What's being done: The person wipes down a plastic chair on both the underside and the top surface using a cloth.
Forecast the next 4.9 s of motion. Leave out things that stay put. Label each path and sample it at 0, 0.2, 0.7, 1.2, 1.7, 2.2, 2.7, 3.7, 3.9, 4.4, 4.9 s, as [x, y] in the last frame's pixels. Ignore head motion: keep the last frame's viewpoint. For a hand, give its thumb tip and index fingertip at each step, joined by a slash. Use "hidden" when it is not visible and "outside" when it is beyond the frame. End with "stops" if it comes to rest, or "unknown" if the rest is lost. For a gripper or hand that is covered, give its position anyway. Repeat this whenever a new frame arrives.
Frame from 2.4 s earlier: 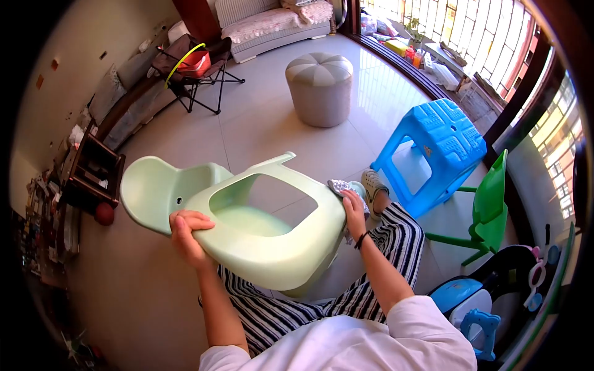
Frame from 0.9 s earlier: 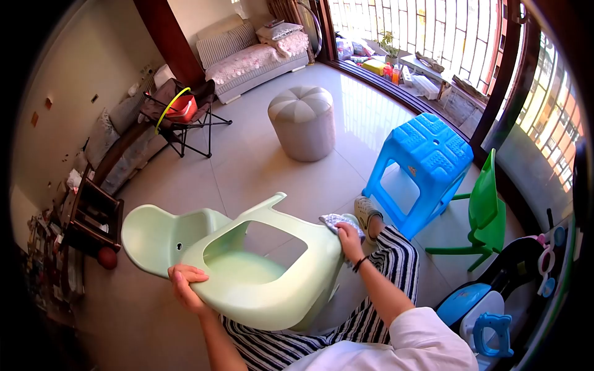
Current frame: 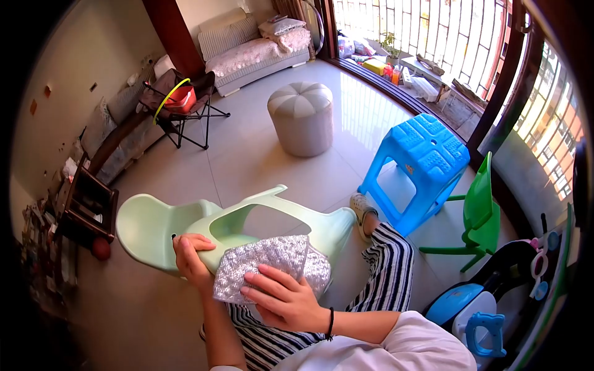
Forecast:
light green plastic chair: [265, 232] [262, 251] [257, 252] [253, 262] [250, 270] [248, 265] [252, 247] [250, 255] [256, 241] [238, 267] [243, 272]
silver-grey cleaning cloth: [269, 264] [318, 250] [302, 260] [313, 240] [339, 214] [305, 266] [271, 278] [293, 271] [249, 265] [186, 232] [188, 232]
left hand: [183, 241]/[209, 250] [184, 247]/[208, 254] [183, 249]/[207, 256] [174, 269]/[199, 273] [170, 285]/[194, 287] [173, 276]/[197, 278] [182, 252]/[206, 257] [183, 245]/[209, 247] [180, 244]/[202, 235] [176, 258]/[147, 246] [192, 254]/[157, 242]
right hand: [265, 303]/[244, 287] [313, 279]/[310, 259] [309, 285]/[294, 270] [316, 256]/[310, 247] [336, 218]/[336, 213] [315, 279]/[307, 266] [275, 305]/[258, 290] [292, 300]/[282, 284] [251, 298]/[228, 278] [182, 248]/[176, 241] [186, 247]/[182, 241]

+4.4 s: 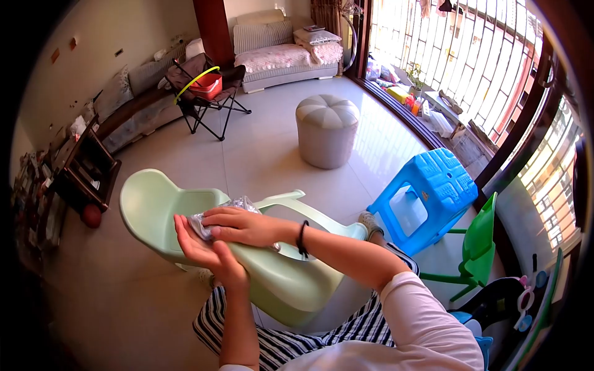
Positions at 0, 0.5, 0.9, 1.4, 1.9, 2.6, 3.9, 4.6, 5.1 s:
light green plastic chair: [283, 262] [285, 267] [289, 250] [293, 254] [284, 258] [290, 265] [287, 248] [301, 256] [294, 261]
silver-grey cleaning cloth: [221, 217] [223, 217] [295, 276] [273, 258] [312, 278] [396, 222] [304, 279] [337, 245] [347, 235]
left hand: [215, 242]/[175, 224] [229, 241]/[189, 221] [212, 245]/[203, 219] [220, 240]/[214, 218] [216, 246]/[223, 227] [216, 247]/[226, 232] [212, 254]/[222, 240] [279, 262]/[279, 254] [276, 276]/[271, 279]
right hand: [216, 234]/[205, 224] [219, 233]/[212, 226] [310, 307]/[295, 298] [275, 303]/[256, 284] [313, 312]/[300, 309] [420, 219]/[410, 202] [300, 321]/[296, 284] [338, 264]/[334, 249] [348, 244]/[344, 236]

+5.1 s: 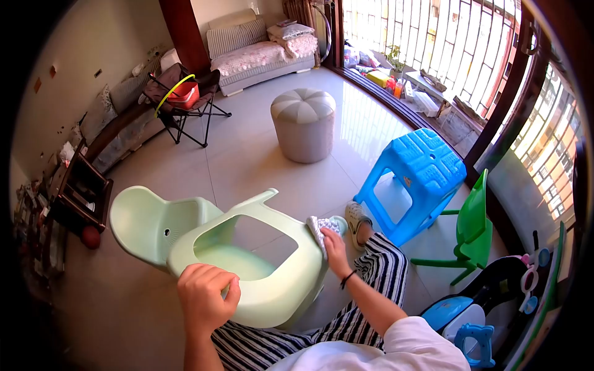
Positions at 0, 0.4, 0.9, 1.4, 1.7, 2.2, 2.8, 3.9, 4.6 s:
light green plastic chair: [252, 264] [255, 264] [248, 277] [243, 278] [242, 279] [257, 247] [259, 254] [249, 259] [261, 240]
silver-grey cleaning cloth: [324, 230] [304, 259] [336, 226] [325, 233] [332, 227] [276, 285] [296, 265] [278, 285] [299, 232]
left hand: [235, 280]/[232, 283] [243, 289]/[234, 287] [232, 309]/[224, 306] [224, 312]/[219, 310] [224, 312]/[220, 311] [247, 252]/[246, 253] [245, 254]/[245, 255] [232, 274]/[232, 276] [220, 191]/[218, 201]
right hand: [325, 240]/[322, 231] [303, 281]/[299, 264] [334, 230]/[332, 225] [324, 243]/[322, 236] [328, 232]/[327, 227] [269, 325]/[264, 309] [302, 291]/[293, 271] [276, 323]/[272, 300] [286, 263]/[296, 239]

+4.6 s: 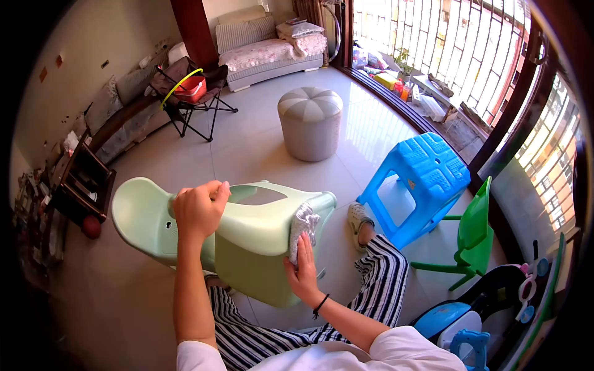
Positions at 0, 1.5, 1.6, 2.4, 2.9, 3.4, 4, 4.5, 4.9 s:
light green plastic chair: [265, 237] [241, 228] [240, 227] [225, 231] [233, 226] [227, 237] stops
silver-grey cleaning cloth: [303, 230] [289, 199] [286, 187] [278, 182] [306, 257] [280, 199] [275, 210] [278, 253] [272, 198]
left hand: [225, 185]/[223, 196] [186, 190]/[183, 196] [194, 209]/[185, 194] [193, 230]/[168, 208] [195, 225]/[170, 203] [174, 260]/[151, 234] [176, 257]/[151, 231] [175, 247]/[152, 222] [172, 249]/[151, 224]
right hand: [287, 261]/[299, 237] [279, 217]/[282, 200] [277, 199]/[279, 184] [269, 195]/[274, 182] [298, 271]/[303, 259] [275, 220]/[273, 205] [270, 230]/[270, 212] [289, 284]/[271, 273] [278, 229]/[268, 209]

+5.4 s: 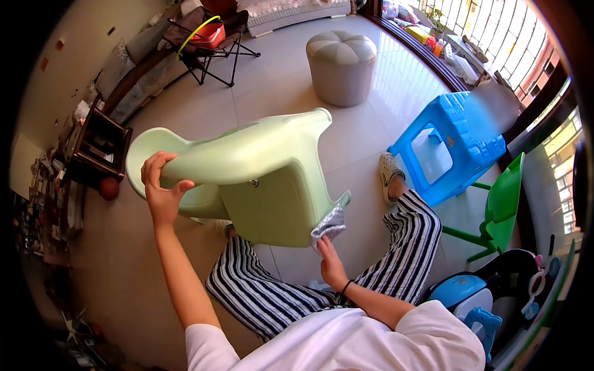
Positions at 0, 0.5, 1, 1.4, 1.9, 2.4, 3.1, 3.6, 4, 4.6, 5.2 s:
light green plastic chair: [262, 178] [293, 158] [301, 166] [293, 179] stops
silver-grey cleaning cloth: [329, 224] [333, 233] [330, 254] [363, 241] [325, 220] [320, 219] [318, 221] [337, 200] [287, 252] [313, 185] [340, 159]
left hand: [197, 182]/[171, 157] [257, 118]/[249, 97] [275, 113]/[265, 101] [244, 130]/[233, 120] [304, 227]/[315, 220] [307, 225]/[320, 220] [288, 214]/[311, 207] [276, 244]/[277, 242] [264, 252]/[280, 242] [259, 250]/[274, 239] [260, 249]/[274, 239]
right hand: [323, 259]/[316, 241] [343, 237]/[342, 221] [342, 247]/[339, 234] [373, 243]/[369, 227] [349, 231]/[348, 215] [321, 230]/[324, 210] [317, 242]/[315, 220] [346, 211]/[337, 191] [301, 264]/[283, 252] [314, 199]/[306, 184] [342, 172]/[337, 157]

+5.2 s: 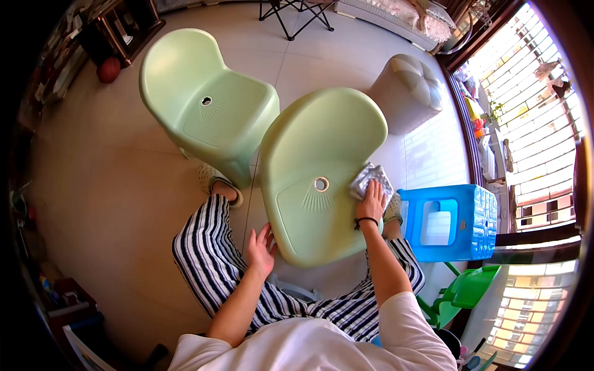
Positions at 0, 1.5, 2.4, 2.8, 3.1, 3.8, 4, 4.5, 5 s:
silver-grey cleaning cloth: [372, 184] [325, 246] [312, 181] [280, 233] [326, 254] [320, 182] [280, 206] [343, 244] [352, 179]
right hand: [367, 196]/[370, 180] [324, 261]/[318, 246] [305, 194]/[304, 174] [283, 253]/[268, 240] [329, 272]/[317, 256] [313, 198]/[311, 177] [281, 227]/[267, 207] [343, 262]/[334, 246] [341, 195]/[344, 174]

